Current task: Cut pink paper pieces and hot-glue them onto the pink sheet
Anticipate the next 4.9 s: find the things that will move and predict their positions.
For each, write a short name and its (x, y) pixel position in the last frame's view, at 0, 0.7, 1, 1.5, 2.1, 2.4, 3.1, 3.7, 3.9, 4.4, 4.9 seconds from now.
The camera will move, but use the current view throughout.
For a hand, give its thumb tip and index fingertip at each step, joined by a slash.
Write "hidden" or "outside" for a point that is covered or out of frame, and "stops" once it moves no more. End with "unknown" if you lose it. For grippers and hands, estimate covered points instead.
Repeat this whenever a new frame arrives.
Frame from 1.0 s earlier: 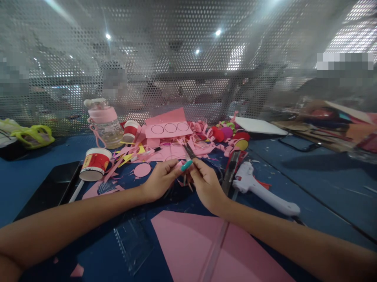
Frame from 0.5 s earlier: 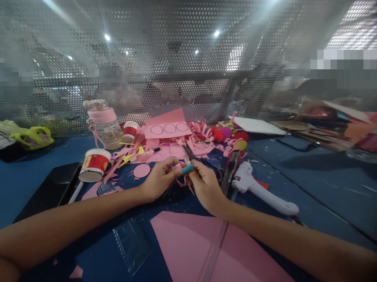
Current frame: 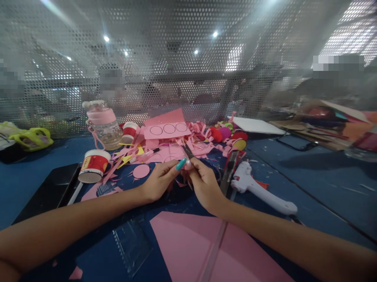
left hand: (183, 164)/(183, 176) (177, 158)/(174, 170) (176, 160)/(174, 170) (174, 161)/(172, 171) (175, 160)/(175, 171) (178, 162)/(175, 171) (177, 161)/(172, 173) (178, 161)/(173, 174) (178, 162)/(173, 174) (181, 165)/(175, 177) (185, 169)/(177, 178)
right hand: (187, 163)/(188, 175) (184, 162)/(187, 177) (183, 163)/(185, 178) (181, 165)/(184, 179) (181, 164)/(183, 179) (182, 164)/(184, 179) (182, 165)/(184, 180) (181, 165)/(184, 180) (182, 165)/(184, 179) (182, 166)/(182, 174) (181, 170)/(185, 176)

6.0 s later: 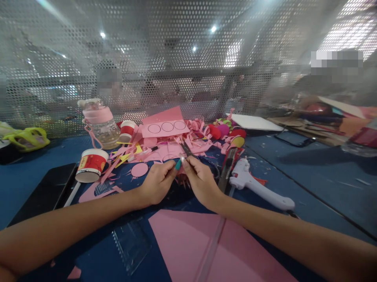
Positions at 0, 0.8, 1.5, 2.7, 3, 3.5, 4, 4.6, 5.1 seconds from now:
left hand: (179, 166)/(173, 178) (177, 165)/(173, 177) (176, 161)/(173, 174) (178, 163)/(172, 175) (177, 160)/(175, 173) (178, 161)/(175, 171) (178, 162)/(175, 171) (178, 163)/(172, 173) (180, 164)/(175, 174)

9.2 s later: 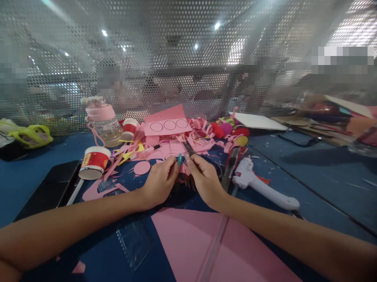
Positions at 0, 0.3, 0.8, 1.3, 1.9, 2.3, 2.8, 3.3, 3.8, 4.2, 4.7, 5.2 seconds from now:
narrow pink paper strip: (184, 168) (184, 170) (183, 170) (182, 170) (183, 169) (179, 169) (178, 170) (178, 166) (179, 169) (178, 168) (169, 180) (172, 182)
left hand: (179, 163)/(176, 173) (180, 164)/(176, 172) (179, 164)/(175, 173) (179, 164)/(176, 173) (179, 163)/(176, 172) (175, 163)/(175, 171) (177, 159)/(175, 170) (174, 158)/(175, 168) (178, 160)/(172, 171) (175, 156)/(174, 169) (184, 159)/(180, 169) (180, 161)/(179, 169)
right hand: (185, 159)/(189, 170) (183, 157)/(187, 171) (184, 162)/(188, 172) (184, 162)/(189, 173) (183, 162)/(187, 173) (180, 165)/(183, 176) (179, 165)/(184, 177) (181, 162)/(187, 175) (181, 163)/(186, 177) (183, 161)/(187, 175) (183, 161)/(187, 173) (180, 164)/(185, 177)

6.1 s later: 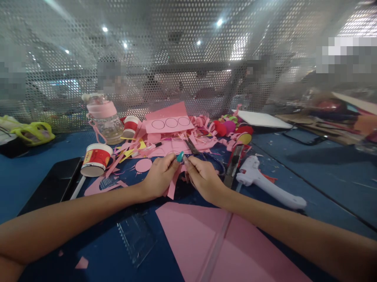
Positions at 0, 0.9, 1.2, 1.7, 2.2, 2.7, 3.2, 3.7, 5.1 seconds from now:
narrow pink paper strip: (174, 182) (172, 176) (174, 176) (175, 178) (174, 173) (173, 171) (176, 171) (180, 176) (187, 179)
left hand: (181, 157)/(177, 168) (182, 155)/(179, 167) (185, 158)/(184, 168) (186, 161)/(186, 171) (185, 156)/(185, 165) (186, 158)/(184, 164) (184, 156)/(179, 164) (186, 160)/(179, 168) (183, 161)/(180, 168)
right hand: (183, 159)/(188, 174) (194, 148)/(191, 160) (187, 154)/(190, 165) (184, 158)/(187, 168) (185, 156)/(189, 168) (186, 155)/(191, 169) (186, 159)/(186, 170) (182, 169)/(187, 166) (184, 164)/(190, 174)

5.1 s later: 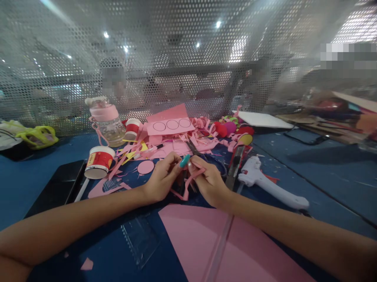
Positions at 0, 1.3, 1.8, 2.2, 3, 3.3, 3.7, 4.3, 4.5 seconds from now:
narrow pink paper strip: (188, 180) (184, 180) (214, 180) (206, 184) (207, 180) (211, 179) (206, 182) (220, 169) (221, 172)
right hand: (186, 166)/(192, 175) (183, 160)/(187, 171) (182, 167)/(186, 172) (183, 163)/(188, 169) (187, 159)/(190, 169) stops

